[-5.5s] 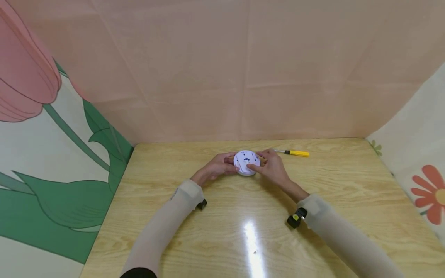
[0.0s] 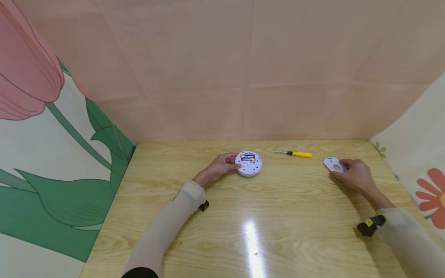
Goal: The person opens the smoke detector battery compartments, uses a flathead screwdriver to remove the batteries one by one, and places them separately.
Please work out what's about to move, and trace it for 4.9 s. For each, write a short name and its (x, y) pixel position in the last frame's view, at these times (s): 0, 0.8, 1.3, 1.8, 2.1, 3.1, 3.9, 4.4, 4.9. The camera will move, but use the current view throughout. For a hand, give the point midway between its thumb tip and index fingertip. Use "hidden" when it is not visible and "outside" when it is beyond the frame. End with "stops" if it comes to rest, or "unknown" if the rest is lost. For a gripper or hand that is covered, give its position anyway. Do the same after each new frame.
right hand: (344, 168) (336, 160) (323, 159) (311, 158) (307, 158) (301, 155) stops

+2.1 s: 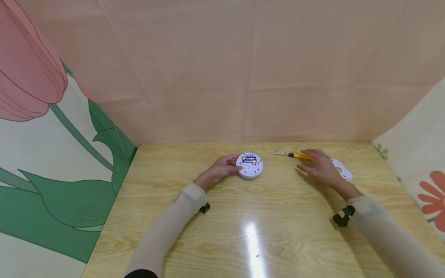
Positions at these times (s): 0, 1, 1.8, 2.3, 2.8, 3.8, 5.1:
yellow-handled flathead screwdriver: (295, 155) (295, 156) (295, 156) (297, 155) (296, 155) (290, 154) (275, 154)
right hand: (308, 159) (302, 156) (303, 156) (305, 156) (306, 156) (298, 155) (284, 155)

